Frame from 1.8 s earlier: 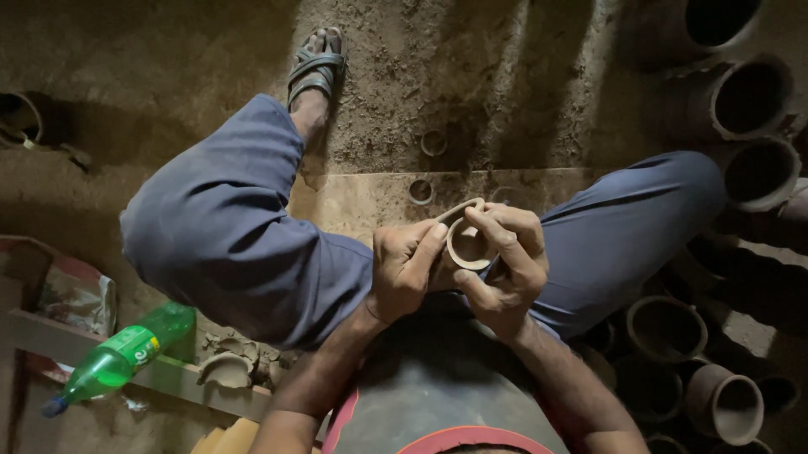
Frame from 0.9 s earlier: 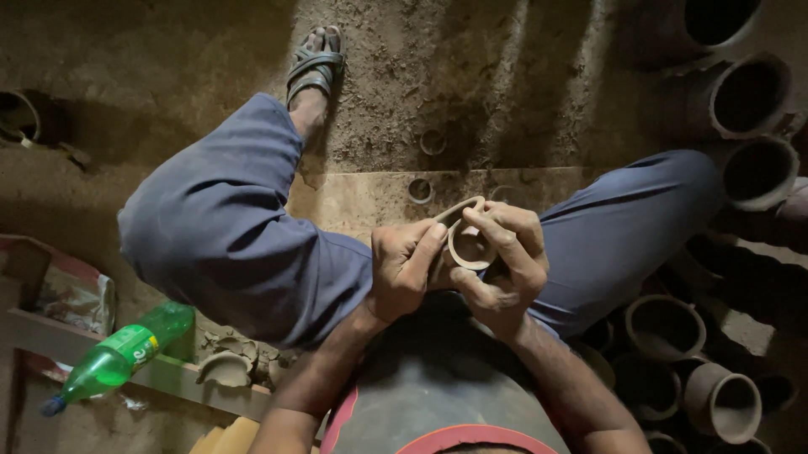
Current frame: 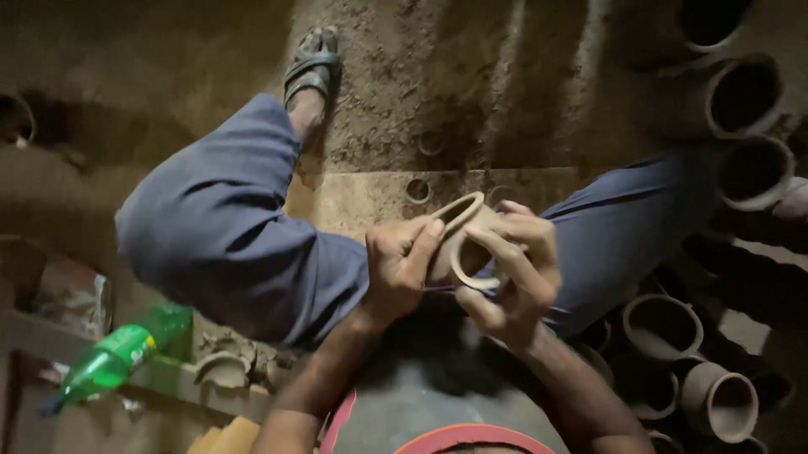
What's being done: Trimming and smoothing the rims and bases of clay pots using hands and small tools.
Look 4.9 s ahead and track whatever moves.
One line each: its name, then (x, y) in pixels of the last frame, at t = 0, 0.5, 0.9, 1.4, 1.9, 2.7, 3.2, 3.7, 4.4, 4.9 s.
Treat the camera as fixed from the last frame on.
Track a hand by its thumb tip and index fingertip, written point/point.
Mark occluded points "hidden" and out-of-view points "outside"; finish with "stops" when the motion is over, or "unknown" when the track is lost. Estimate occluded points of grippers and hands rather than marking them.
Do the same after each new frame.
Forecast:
rounded clay pot: (457, 237) (453, 249) (465, 263) (462, 238) (458, 239) (465, 246) (457, 240) (490, 212) (455, 199) (443, 204)
ring-shaped scraping tool: (477, 259) (492, 257) (505, 261) (497, 236) (497, 244) (504, 249) (504, 275) (491, 142) (486, 145) (484, 186)
left hand: (437, 220)/(440, 239) (421, 202)/(444, 225) (437, 204)/(455, 217) (431, 192)/(454, 208) (428, 192)/(455, 204) (435, 197)/(460, 221) (413, 191)/(446, 193) (482, 249)/(473, 256) (420, 193)/(433, 222) (402, 179)/(429, 194)
right hand: (454, 284)/(469, 227) (460, 256)/(489, 222) (473, 261)/(505, 230) (470, 236)/(497, 208) (470, 242)/(494, 215) (472, 251)/(503, 218) (474, 267)/(494, 245) (510, 150)/(475, 131) (505, 148)/(474, 132) (459, 204)/(483, 152)

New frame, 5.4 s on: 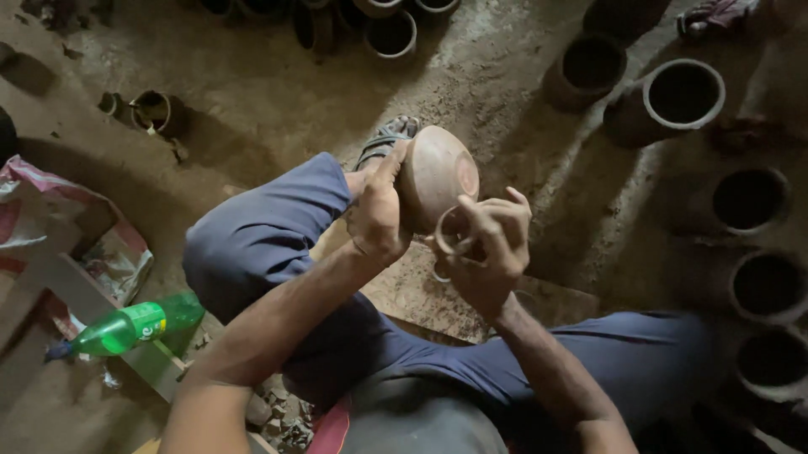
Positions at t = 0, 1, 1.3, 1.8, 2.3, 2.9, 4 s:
rounded clay pot: (436, 179) (444, 211) (448, 197) (461, 208) (458, 203) (456, 216) (458, 210)
ring-shaped scraping tool: (458, 232) (462, 215) (488, 256) (513, 220) (487, 237) (491, 227) (482, 202)
left hand: (395, 144)/(427, 144) (428, 186)/(453, 185) (409, 167)/(438, 165) (431, 186)/(456, 204) (419, 177)/(456, 188) (436, 215)/(446, 192) (443, 193)/(448, 221)
right hand: (433, 230)/(464, 198) (441, 224)/(474, 189) (462, 256)/(498, 231) (470, 229)/(530, 196) (451, 242)/(516, 218) (453, 238)/(516, 206) (469, 223)/(500, 178)

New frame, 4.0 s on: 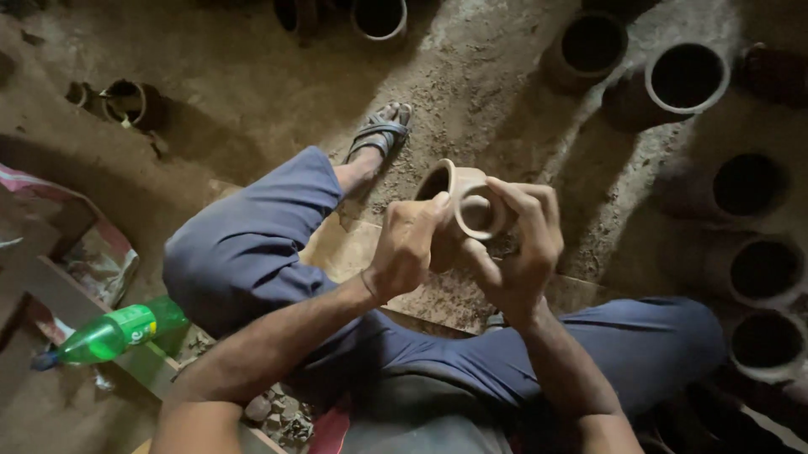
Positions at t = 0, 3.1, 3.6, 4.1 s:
rounded clay pot: (454, 214) outside outside hidden
ring-shaped scraping tool: (480, 211) outside outside outside
right hand: (465, 233)/(499, 184) outside outside outside

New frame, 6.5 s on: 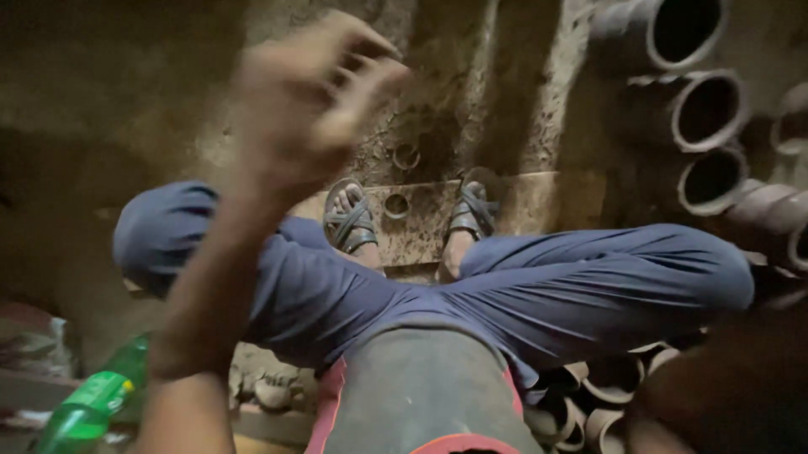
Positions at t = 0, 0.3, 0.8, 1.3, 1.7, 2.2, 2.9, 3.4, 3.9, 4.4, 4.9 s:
ring-shaped scraping tool: hidden (533, 128) (462, 121) (616, 45) (671, 62) (709, 38) (490, 55) (501, 95) (492, 92) (507, 91) (517, 93)
wide-mouthed clay pot: (679, 28) (679, 28) (679, 28) (679, 28) (721, 69) (605, 134) (370, 271) (419, 246) (434, 229) (434, 234) (432, 224)
left hand: (373, 62)/(366, 62) (377, 187)/(374, 184) (383, 217)/(379, 220) (395, 185)/(393, 178) (460, 190)/(450, 176) (429, 123)/(442, 128) (328, 96)/(421, 93) (380, 98)/(436, 116) (373, 95)/(432, 130) (373, 110)/(432, 129) (362, 103)/(417, 101)
right hand: (709, 177)/(713, 160) (526, 153)/(532, 133) (462, 159)/(469, 130) (621, 67)/(609, 46) (642, 76)/(688, 49) (649, 67)/(677, 57) (507, 79)/(491, 57) (494, 85)/(476, 101) (492, 84)/(465, 98) (507, 84)/(473, 101) (520, 88)/(482, 85)

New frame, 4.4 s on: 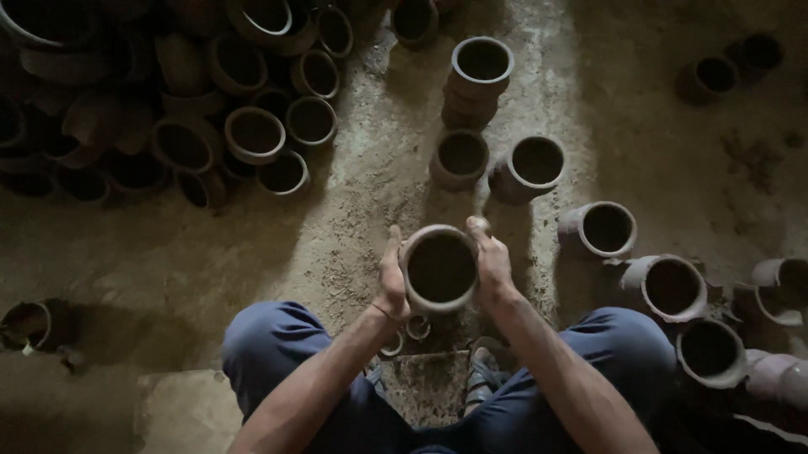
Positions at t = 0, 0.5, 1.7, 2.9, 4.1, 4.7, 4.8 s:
ring-shaped scraping tool: (478, 226) (485, 228) (476, 217) (454, 228) hidden (466, 219) (469, 225)
wide-mouthed clay pot: (441, 267) (441, 259) (415, 268) (436, 272) (453, 288) (424, 252) (423, 249)
left hand: (399, 232)/(435, 244) (393, 228)/(425, 227) (399, 288)/(395, 257) (423, 261)/(404, 245) (424, 289)/(429, 255) (425, 271)/(401, 247) (419, 274)/(397, 247)
right hand: (477, 221)/(459, 233) (486, 224)/(464, 224) (476, 216)/(465, 222) (461, 228)/(452, 220) (436, 265)/(422, 255) (476, 217)/(470, 203) (477, 225)/(476, 207)

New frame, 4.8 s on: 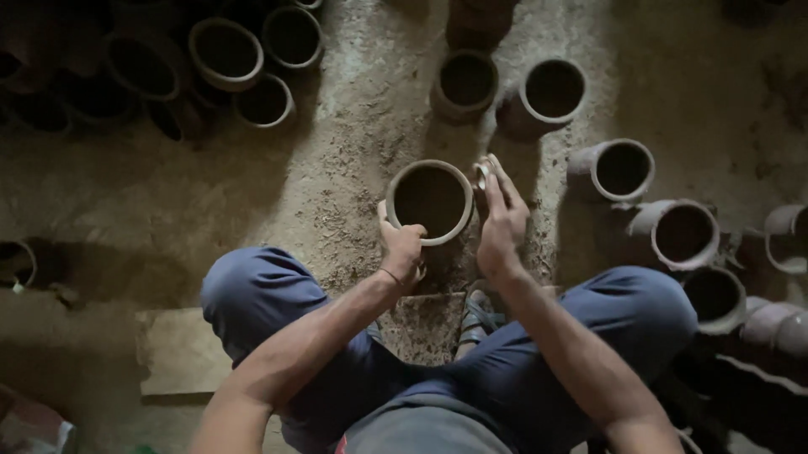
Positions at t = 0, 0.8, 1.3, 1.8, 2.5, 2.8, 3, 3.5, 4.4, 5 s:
ring-shaped scraping tool: (482, 177) (474, 171) (469, 168) (479, 180) (481, 170) (479, 169) (477, 175) (473, 181) (455, 212) (480, 192)
wide-mouthed clay pot: (429, 202) (460, 252) (433, 201) (439, 206) (448, 222) (438, 217) (435, 210) (441, 216) (450, 243) (429, 206)
left hand: (424, 228)/(401, 198) (429, 245)/(435, 212) (442, 216)/(411, 194) (425, 232)/(405, 192) (438, 206)/(415, 183) (421, 224)/(411, 200) (404, 224)/(405, 194) (410, 229)/(414, 194) (432, 230)/(431, 190) (398, 215)/(399, 175)
right hand: (492, 178)/(491, 157) (442, 218)/(425, 205) (476, 173)/(472, 158) (480, 192)/(484, 167) (490, 171)/(479, 153) (489, 169)/(482, 154) (484, 183)/(483, 159) (472, 193)/(468, 162) (447, 238)/(439, 192) (469, 209)/(467, 170)

